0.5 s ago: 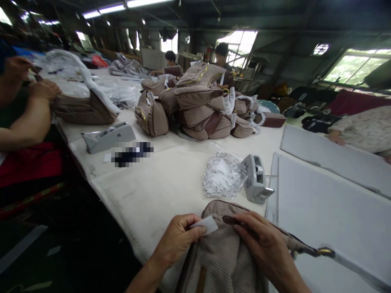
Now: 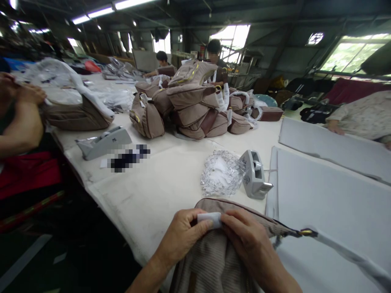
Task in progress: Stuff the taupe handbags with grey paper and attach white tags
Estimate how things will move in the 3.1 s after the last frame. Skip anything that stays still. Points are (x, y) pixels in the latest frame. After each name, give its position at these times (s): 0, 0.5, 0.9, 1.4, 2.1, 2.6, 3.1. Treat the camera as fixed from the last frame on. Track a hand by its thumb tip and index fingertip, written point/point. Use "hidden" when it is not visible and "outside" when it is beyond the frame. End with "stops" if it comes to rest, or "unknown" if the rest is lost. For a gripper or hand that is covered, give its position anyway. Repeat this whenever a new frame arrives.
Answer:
small white paper tag: (210, 220) (213, 217) (205, 217) (203, 219) (202, 227) (207, 233) (209, 222)
left hand: (213, 222)/(213, 225) (218, 216)/(218, 223) (208, 216)/(206, 221) (206, 218)/(205, 224) (203, 229)/(208, 229) (205, 232)/(218, 232) (206, 230)/(220, 233)
right hand: (226, 223)/(218, 221) (222, 220)/(217, 217) (221, 219)/(215, 221) (211, 222)/(207, 211) (213, 225)/(209, 229) (213, 228)/(208, 227) (215, 230)/(211, 229)

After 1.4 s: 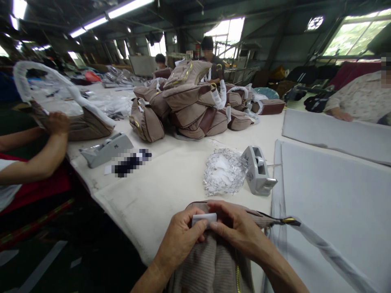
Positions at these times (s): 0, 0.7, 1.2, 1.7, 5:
taupe corduroy handbag with wrapped strap: (215, 259) (218, 260) (223, 259) (226, 259) (220, 251)
small white paper tag: (204, 220) (203, 228) (209, 234) (211, 223) (218, 233)
left hand: (206, 219)/(206, 225) (205, 230)/(210, 230) (207, 233)/(219, 232) (208, 231)/(221, 234) (211, 236)/(216, 244)
right hand: (212, 223)/(208, 211) (214, 226)/(211, 230) (214, 228)/(209, 228) (217, 230)/(213, 229) unknown

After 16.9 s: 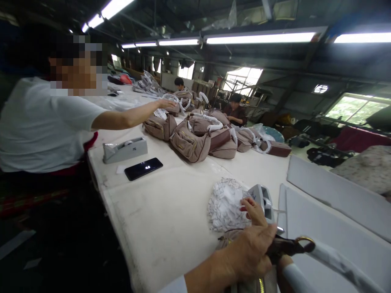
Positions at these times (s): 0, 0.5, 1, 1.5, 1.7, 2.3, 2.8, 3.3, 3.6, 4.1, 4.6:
taupe corduroy handbag with wrapped strap: (254, 267) (255, 272) outside outside outside outside outside outside outside outside outside
small white paper tag: hidden hidden (262, 283) outside outside outside outside outside (275, 272) (274, 254) (270, 252)
left hand: (269, 263)/(277, 228) (267, 278)/(264, 227) (272, 290)/outside outside outside outside outside (293, 282)/outside (286, 260)/(278, 274) (292, 261)/(287, 260) (281, 256)/(277, 252)

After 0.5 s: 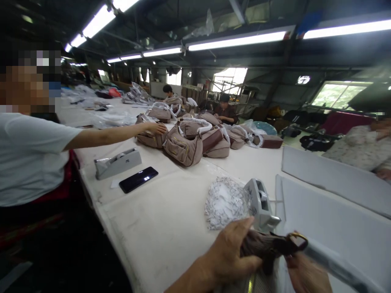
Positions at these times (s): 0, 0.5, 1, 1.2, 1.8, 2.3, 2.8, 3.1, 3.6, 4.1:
taupe corduroy handbag with wrapped strap: (250, 265) outside outside outside outside outside outside outside (272, 290) (274, 284)
small white paper tag: hidden (255, 273) (253, 291) (257, 292) (266, 291) outside (270, 281) (267, 261) (265, 244) (261, 242)
left hand: (262, 268)/(255, 219) (263, 278)/outside (262, 292)/outside (268, 292)/outside (280, 291)/outside outside (282, 267)/(273, 285) (276, 248)/(271, 263) (281, 248)/(278, 248) (271, 244)/(268, 241)

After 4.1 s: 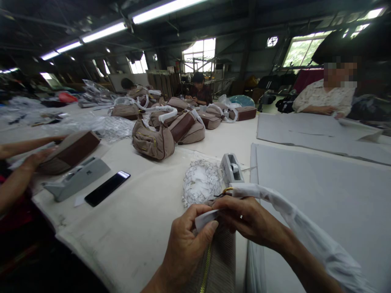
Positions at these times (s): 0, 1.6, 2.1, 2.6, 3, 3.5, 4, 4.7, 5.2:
taupe corduroy handbag with wrapped strap: (213, 256) (206, 262) (195, 281) (194, 279) (197, 271) (187, 266) (186, 260) (198, 273) (195, 273)
small white paper tag: (206, 219) (204, 221) (208, 216) (205, 216) (206, 223) (208, 223) (205, 219) (201, 229) (198, 238)
left hand: (215, 218)/(216, 215) (214, 218)/(210, 228) (212, 217)/(209, 225) (209, 217)/(207, 225) (208, 223)/(209, 232) (203, 229)/(210, 234) (202, 228)/(201, 209) (207, 229)/(205, 238) (205, 235)/(200, 245)
right hand: (221, 214)/(213, 214) (225, 222)/(217, 217) unknown

